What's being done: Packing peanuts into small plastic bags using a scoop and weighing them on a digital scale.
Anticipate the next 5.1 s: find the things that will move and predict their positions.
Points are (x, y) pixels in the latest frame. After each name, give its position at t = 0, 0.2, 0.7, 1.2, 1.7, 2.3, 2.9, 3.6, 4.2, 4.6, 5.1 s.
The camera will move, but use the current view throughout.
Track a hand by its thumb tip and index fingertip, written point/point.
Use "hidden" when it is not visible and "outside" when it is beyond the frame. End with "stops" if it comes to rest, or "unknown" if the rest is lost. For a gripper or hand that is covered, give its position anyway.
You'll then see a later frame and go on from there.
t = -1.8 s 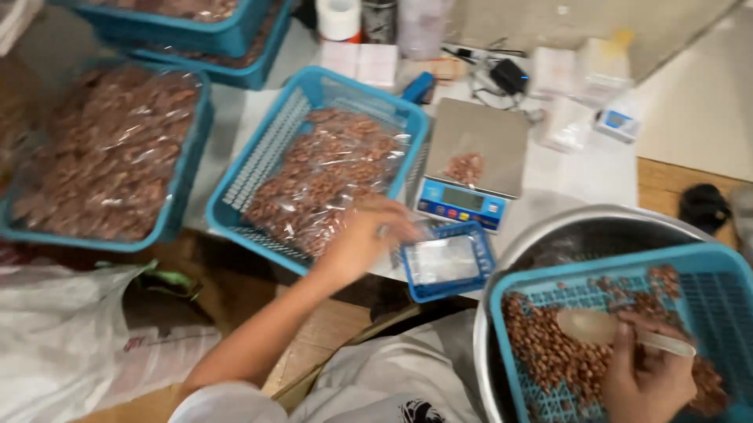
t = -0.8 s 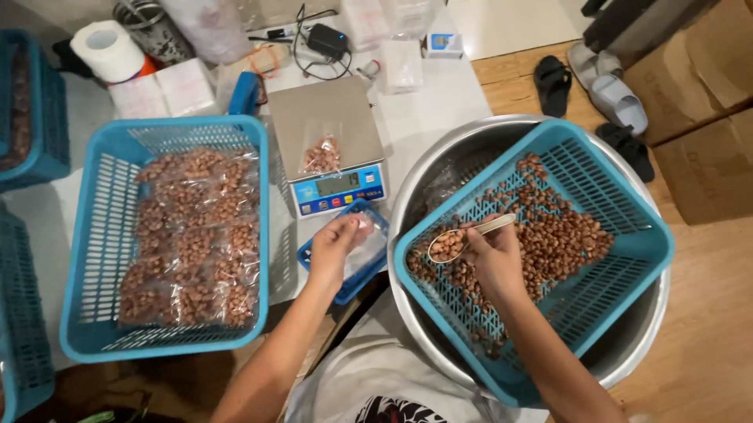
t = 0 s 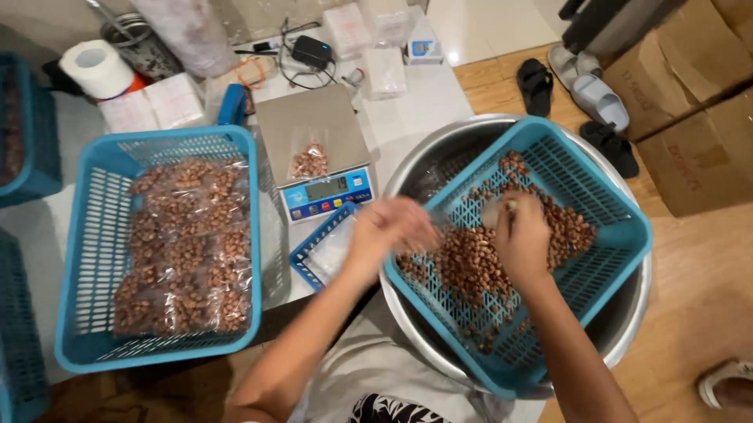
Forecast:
cream and green plastic spoon: (499, 210) (472, 260) (595, 218) (472, 270) (444, 242) (514, 231) (461, 228) (521, 211) (496, 237) (438, 235) (470, 238)
small clear peanut bag: (309, 157) (289, 154) (223, 142) hidden hidden hidden hidden hidden hidden hidden hidden
small clear peanut bag: (418, 233) (325, 170) (315, 158) (315, 158) (315, 158) (315, 158) (346, 193) (387, 242) (194, 243) hidden hidden
small clear peanut bag: hidden hidden hidden hidden (358, 239) (460, 248) (328, 161) (313, 155) stops
left hand: (419, 211)/(411, 213) (316, 151)/(323, 154) (224, 142)/(209, 134) (266, 250)/(259, 239) (365, 253)/(373, 248) (465, 258)/(462, 230) (318, 144)/(320, 151) (382, 229)/(396, 228) (211, 239)/(209, 228) (355, 262)/(356, 242) (369, 225)/(370, 218)
right hand: (504, 210)/(503, 213) (474, 250)/(476, 250) (597, 228)/(597, 213) (474, 285)/(479, 271) (450, 237)/(457, 234) (510, 223)/(519, 224) (467, 221)/(470, 216) (517, 209)/(533, 200) (497, 261)/(505, 244) (437, 227)/(442, 229) (480, 227)/(489, 225)

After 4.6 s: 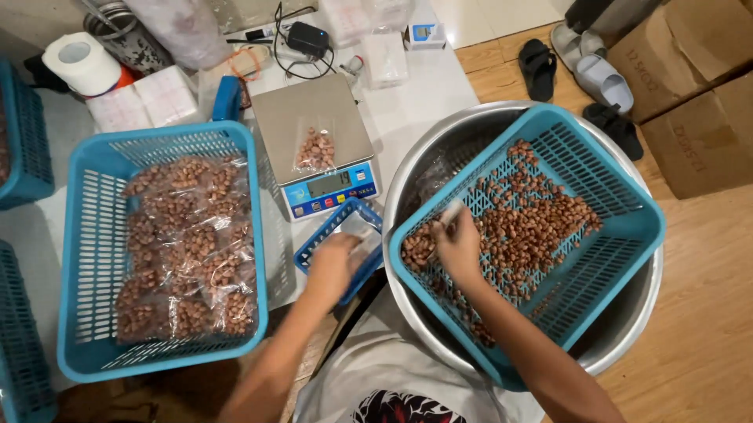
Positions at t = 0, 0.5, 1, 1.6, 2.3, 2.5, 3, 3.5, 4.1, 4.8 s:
cream and green plastic spoon: (440, 228) (474, 230) (517, 225) (434, 267) (438, 234) (441, 236) (505, 224) (511, 216) (433, 262) (442, 237)
small clear peanut bag: (359, 241) (368, 231) (462, 259) (308, 149) (313, 150) (313, 150) (313, 150) (313, 150) hidden hidden
small clear peanut bag: hidden hidden hidden hidden hidden hidden (401, 231) (459, 250) (305, 152) (318, 151)
left hand: (356, 256)/(356, 236) (370, 220)/(371, 212) (472, 255)/(469, 227) (299, 128)/(296, 119) (268, 212)/(262, 200) (356, 261)/(361, 233) (412, 232)/(404, 223) (469, 248)/(465, 224) (298, 135)/(294, 133) (282, 192)/(281, 177)
right hand: (439, 219)/(444, 222) (484, 220)/(492, 217) (515, 218)/(519, 227) (439, 258)/(435, 256) (440, 230)/(443, 228) (448, 225)/(456, 222) (518, 213)/(529, 209) (512, 209)/(511, 221) (443, 257)/(439, 250) (444, 237)/(446, 235)

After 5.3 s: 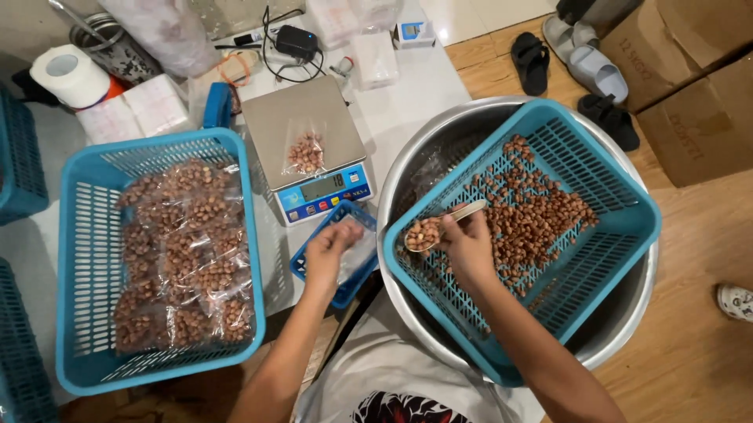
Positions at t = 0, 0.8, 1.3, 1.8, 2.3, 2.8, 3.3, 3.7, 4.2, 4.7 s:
cream and green plastic spoon: (442, 226) (510, 201) (467, 226) (464, 221) (442, 228) (434, 234) (478, 258) (466, 270) (433, 231) (471, 254)
small clear peanut bag: (306, 152) (306, 152) (271, 123) (331, 213) (391, 270) (410, 289) (413, 293) (409, 297) (364, 269) (319, 194)
small clear peanut bag: (355, 241) (434, 229) (305, 146) stops
left hand: (350, 232)/(356, 225) (443, 215)/(441, 206) (282, 119)/(278, 116) (305, 186)/(320, 188) (382, 255)/(390, 227) (408, 271)/(419, 254) (415, 286)/(422, 254) (418, 285)/(427, 255) (362, 252)/(380, 239) (314, 177)/(327, 180)
right hand: (451, 214)/(455, 212) (518, 191)/(516, 196) (472, 213)/(474, 214) (469, 212)/(471, 210) (442, 239)/(449, 236) (444, 246)/(449, 239) (448, 250)/(448, 243) (434, 261)/(432, 255) (433, 243)/(437, 237) (447, 246)/(447, 240)

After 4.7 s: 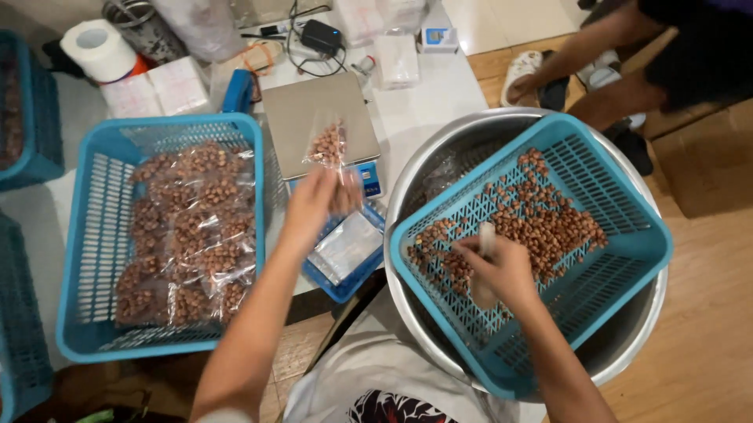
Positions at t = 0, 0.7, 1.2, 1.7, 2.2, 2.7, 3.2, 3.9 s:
cream and green plastic spoon: (485, 266) (512, 313) (659, 370) (665, 311) (573, 347) (660, 376) (649, 374) (581, 307)
teal basket of loose peanuts: (531, 253) (531, 253) (531, 253) (531, 253) (546, 251) (656, 216) (634, 214) (537, 250)
small clear peanut bag: (327, 141) (260, 117) hidden hidden hidden hidden hidden hidden
left hand: (340, 173)/(350, 177) (249, 106)/(223, 79) (230, 208)/(195, 195) (380, 234)/(382, 207) (446, 224)/(488, 192) (442, 235)/(445, 209) (439, 238)/(450, 214) (382, 226)/(388, 216)
right hand: (461, 255)/(462, 249) (497, 295)/(496, 293) (644, 347)/(645, 346) (677, 306)/(659, 302) (613, 330)/(588, 307) (721, 382)/(680, 343) (705, 371)/(669, 342) (584, 303)/(590, 291)

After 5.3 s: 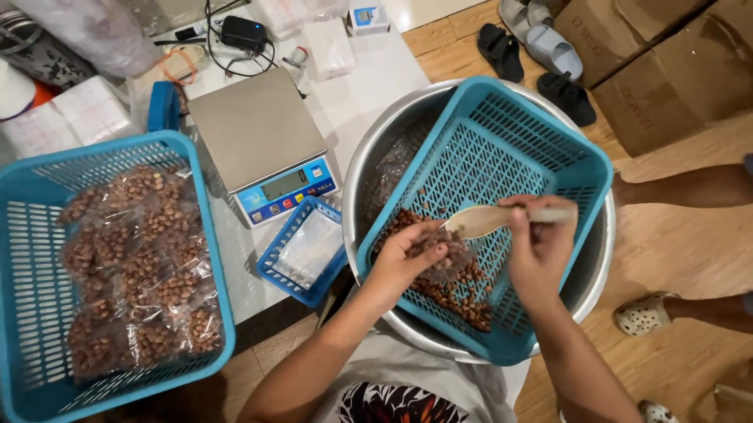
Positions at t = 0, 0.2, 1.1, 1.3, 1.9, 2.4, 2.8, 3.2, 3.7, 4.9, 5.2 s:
cream and green plastic spoon: (504, 219) (493, 197) (435, 230) (450, 231) (479, 229) (454, 240) (477, 233) (494, 230) (481, 257) (485, 271) (504, 275)
small clear peanut bag: (442, 254) (426, 240) (252, 146) (252, 146) (252, 146) (235, 125) (220, 106) (386, 278) hidden hidden hidden
small clear peanut bag: hidden hidden hidden (325, 228) (426, 246) (264, 147) stops
left hand: (448, 245)/(446, 222) (424, 233)/(425, 223) (330, 252)/(330, 236) (321, 226)/(328, 218) (435, 251)/(432, 221) (253, 134)/(256, 134) (210, 105)/(177, 75) (372, 261)/(396, 246) (242, 255)/(251, 245) (382, 153)/(389, 149) (322, 218)/(330, 205)
right hand: (512, 207)/(529, 207) (510, 184)/(519, 184) (445, 219)/(450, 216) (460, 221)/(468, 217) (481, 227)/(480, 234) (460, 229)/(468, 226) (485, 228)/(499, 219) (495, 236)/(514, 237) (493, 259)/(512, 254) (492, 266)/(501, 262) (502, 273)/(506, 253)

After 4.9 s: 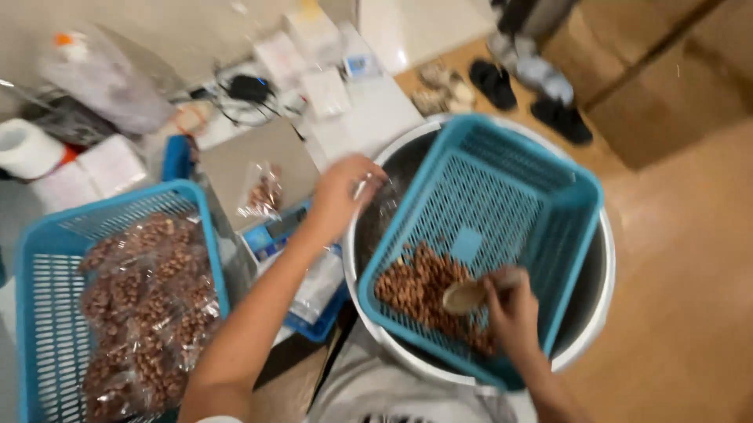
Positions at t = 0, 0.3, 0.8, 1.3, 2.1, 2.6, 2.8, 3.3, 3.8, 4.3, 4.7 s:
cream and green plastic spoon: (480, 291) (504, 295) (422, 247) (497, 245) (484, 263) (502, 271) (496, 269) (473, 277) (404, 242) (445, 239) (486, 245)
small clear peanut bag: (264, 190) (264, 190) (264, 190) (264, 190) (224, 171) (190, 155) (201, 252) (185, 353) hidden hidden hidden
small clear peanut bag: hidden hidden (328, 265) (432, 277) (271, 180) stops
small clear peanut bag: hidden hidden hidden hidden hidden hidden hidden hidden (322, 257) (379, 266) (438, 281)
left hand: (371, 184)/(377, 180) (320, 247)/(327, 234) (318, 258)/(322, 256) (435, 280)/(433, 258) (264, 180)/(268, 171) (206, 166)/(182, 149) (179, 251)/(175, 245) (207, 362)/(188, 344) (335, 277)/(343, 265) (371, 260)/(369, 248) (446, 269)/(448, 247)
right hand: (486, 286)/(495, 281) (502, 293)/(504, 272) (415, 250)/(424, 252) (489, 239)/(502, 236) (495, 259)/(505, 248) (512, 265)/(525, 257) (505, 263)/(515, 255) (483, 268)/(491, 258) (401, 238)/(406, 235) (450, 228)/(461, 224) (482, 238)/(498, 235)

